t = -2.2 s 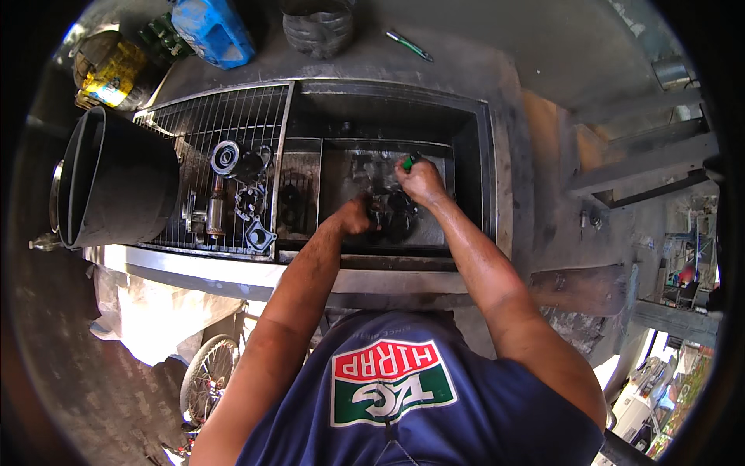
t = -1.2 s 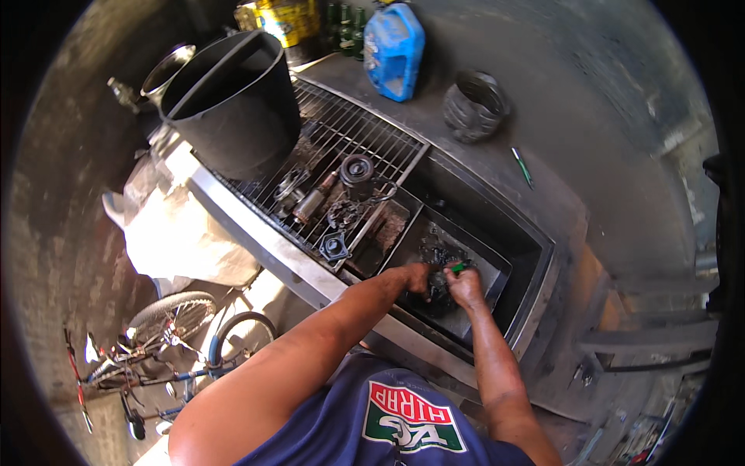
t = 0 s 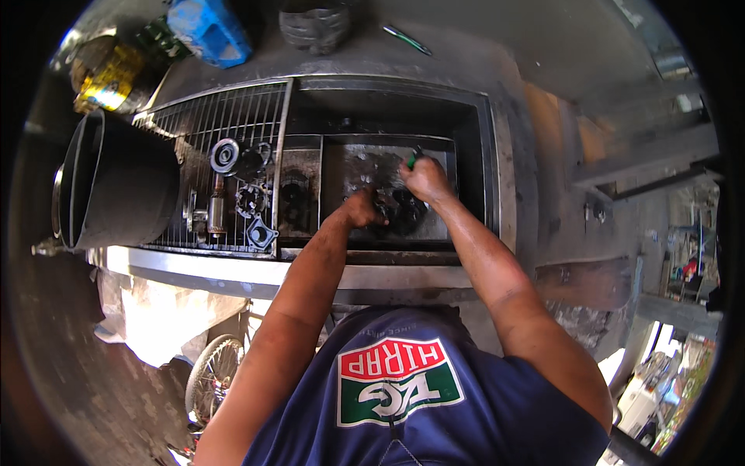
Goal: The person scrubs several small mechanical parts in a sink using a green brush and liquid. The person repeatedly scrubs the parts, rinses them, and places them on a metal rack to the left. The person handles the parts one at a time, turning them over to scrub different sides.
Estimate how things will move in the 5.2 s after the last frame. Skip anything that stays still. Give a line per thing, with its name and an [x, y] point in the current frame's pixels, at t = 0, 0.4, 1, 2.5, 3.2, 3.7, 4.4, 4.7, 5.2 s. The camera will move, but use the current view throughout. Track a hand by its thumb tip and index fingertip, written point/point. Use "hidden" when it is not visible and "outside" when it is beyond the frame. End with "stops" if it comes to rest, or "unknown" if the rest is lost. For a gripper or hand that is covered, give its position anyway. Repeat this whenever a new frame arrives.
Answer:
green-handled brush: [411, 163] [418, 173] [395, 176] [423, 184] [412, 171] [428, 160] [413, 170] [421, 172] [427, 161]
dark metal motor housing: [389, 210] [380, 194] [376, 184] [380, 189] [369, 191] [370, 185] [367, 185] [370, 189] [387, 194]
left hand: [385, 226]/[375, 188] [380, 214]/[371, 176] [370, 203]/[361, 173] [394, 220]/[374, 174] [382, 205]/[374, 184] [389, 208]/[373, 178] [385, 209]/[375, 177] [370, 213]/[355, 171] [386, 214]/[373, 178]
right hand: [398, 170]/[405, 174] [411, 165]/[417, 164] [390, 178]/[390, 175] [418, 182]/[421, 182] [400, 182]/[401, 179] [414, 164]/[414, 160] [408, 167]/[408, 164] [414, 174]/[418, 172] [415, 171]/[416, 168]

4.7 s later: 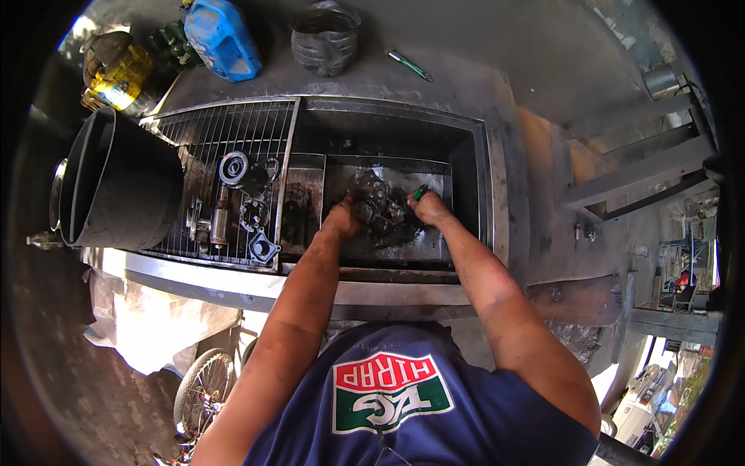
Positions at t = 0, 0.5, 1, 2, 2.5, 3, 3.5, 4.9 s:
green-handled brush: [418, 195] [425, 184] [429, 197] [390, 206] [391, 215] [383, 218] [383, 218] [403, 193]
dark metal motor housing: [368, 210] [385, 215] [389, 224] [376, 221] [376, 221] [370, 222] [372, 221] [387, 225]
left hand: [367, 233]/[354, 192] [383, 234]/[372, 199] [384, 237]/[372, 203] [368, 239]/[372, 204] [366, 235]/[367, 208] [364, 234]/[366, 209] [365, 231]/[366, 210] [371, 240]/[371, 215]
right hand: [411, 197]/[415, 195] [413, 194]/[414, 191] [420, 200]/[421, 200] [383, 219]/[381, 212] [384, 221]/[382, 214] [375, 222]/[374, 214] [374, 224]/[371, 217] [391, 201]/[392, 194]

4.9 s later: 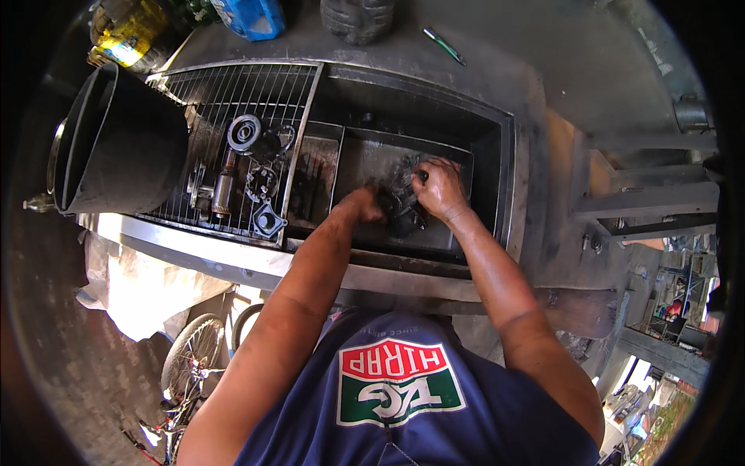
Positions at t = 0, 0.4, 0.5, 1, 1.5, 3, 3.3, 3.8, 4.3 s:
green-handled brush: [421, 177] [396, 205] [402, 199] [404, 198] [424, 194] [430, 167] [431, 178] [431, 156] [403, 156]
dark metal motor housing: [398, 206] [383, 205] [387, 204] [388, 204] [402, 204] [381, 180] [388, 179] [399, 191] [390, 196]
left hand: [380, 220]/[382, 194] [379, 215]/[385, 187] [380, 214]/[383, 187] [380, 209]/[385, 184] [388, 215]/[389, 185] [395, 207]/[378, 194] [390, 203]/[391, 179] [393, 196]/[379, 168] [392, 205]/[380, 169]
right hand: [408, 184]/[410, 176] [391, 206]/[390, 200] [391, 207]/[391, 200] [393, 207]/[394, 200] [423, 196]/[425, 188] [414, 165]/[412, 169] [424, 171]/[426, 172] [411, 158]/[415, 158] [397, 154]/[404, 161]

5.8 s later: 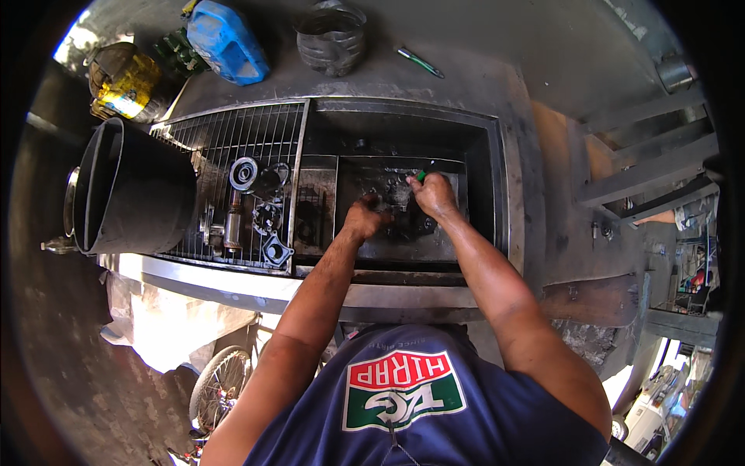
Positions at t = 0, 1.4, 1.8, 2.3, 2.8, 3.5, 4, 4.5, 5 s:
green-handled brush: [419, 178] [427, 191] [425, 195] [419, 180] [423, 186] [413, 199] [425, 190] [410, 190] [403, 196]
dark metal motor housing: [385, 209] [399, 217] [383, 208] [379, 208] [381, 208] [391, 225] stops
left hand: [392, 218]/[373, 198] [390, 228]/[392, 202] [384, 221]/[384, 196] [375, 221]/[381, 196] [377, 222]/[376, 196] [386, 234]/[386, 209] [381, 239]/[377, 209] [380, 233]/[370, 210] [383, 238]/[376, 220]
right hand: [397, 183]/[410, 193] [420, 196]/[419, 192] [419, 199]/[421, 196] [409, 193]/[408, 188] [415, 189]/[415, 184] [405, 211]/[404, 209] [414, 195]/[415, 193] [397, 198]/[397, 192] [395, 197]/[398, 194]

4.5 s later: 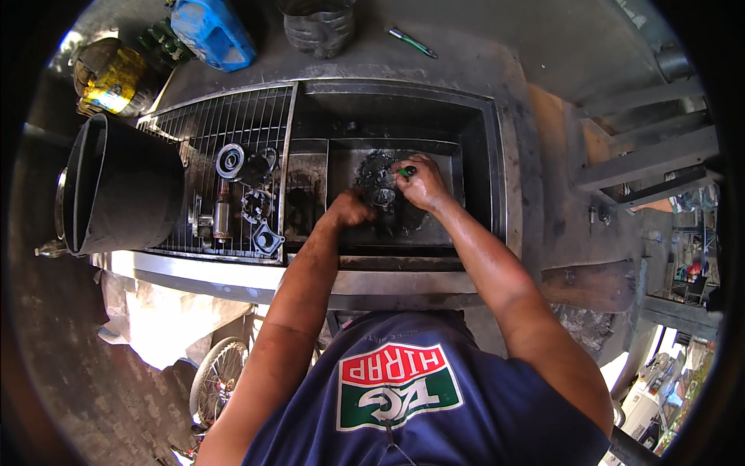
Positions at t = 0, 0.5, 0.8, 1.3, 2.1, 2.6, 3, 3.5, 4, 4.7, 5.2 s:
green-handled brush: [404, 172] [397, 179] [404, 171] [397, 190] [405, 178] [435, 162] [404, 174] [410, 168] [401, 174] [383, 189] [373, 179]
dark metal motor housing: [382, 200] [384, 204] [388, 203] [375, 194] [379, 197] [379, 185] [375, 192] [383, 199] [379, 199] [374, 209] [347, 209]
left hand: [373, 217]/[363, 194] [377, 223]/[369, 204] [378, 218]/[373, 195] [374, 204]/[372, 177] [379, 207]/[373, 181] [381, 200]/[364, 183] [380, 201]/[366, 194] [383, 209]/[362, 192] [378, 214]/[359, 200] [378, 227]/[368, 208] [360, 192]/[353, 190]
right hand: [390, 181]/[390, 175] [388, 180]/[392, 177] [393, 176]/[398, 171] [384, 189]/[382, 182] [397, 187]/[399, 185] [421, 167]/[424, 161] [396, 179]/[398, 178] [397, 176]/[400, 173] [386, 182]/[389, 183] [383, 186]/[387, 183] [372, 184]/[380, 188]

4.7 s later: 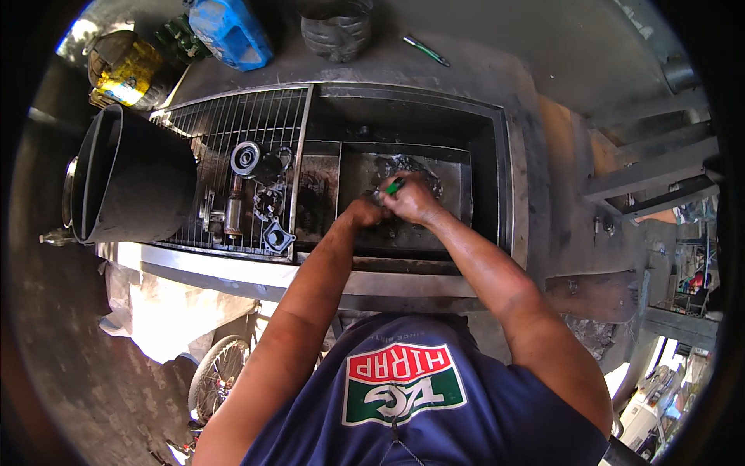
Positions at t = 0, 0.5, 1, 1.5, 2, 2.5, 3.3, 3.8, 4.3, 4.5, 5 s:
green-handled brush: [392, 189] [383, 179] [392, 188] [402, 198] [413, 208] [448, 181] [404, 192] [407, 190] [419, 180] [409, 191] [410, 191]
dark metal motor housing: [383, 209] [356, 208] [371, 187] [379, 200] [394, 213] [401, 201] [396, 207] [393, 205] stops
left hand: [386, 227]/[376, 208] [369, 191]/[362, 190] [388, 185]/[377, 185] [392, 203]/[375, 190] [398, 219]/[379, 194] [404, 210]/[383, 193] [408, 210]/[389, 196] [406, 213]/[386, 195] [404, 209]/[384, 195] [403, 210]/[383, 197] [404, 211]/[386, 190]
right hand: [393, 186]/[397, 183] [382, 184]/[389, 188] [403, 179]/[406, 180] [411, 187]/[415, 188] [410, 204]/[415, 196] [431, 180]/[434, 179] [402, 184]/[407, 182] [402, 189]/[405, 191] stops

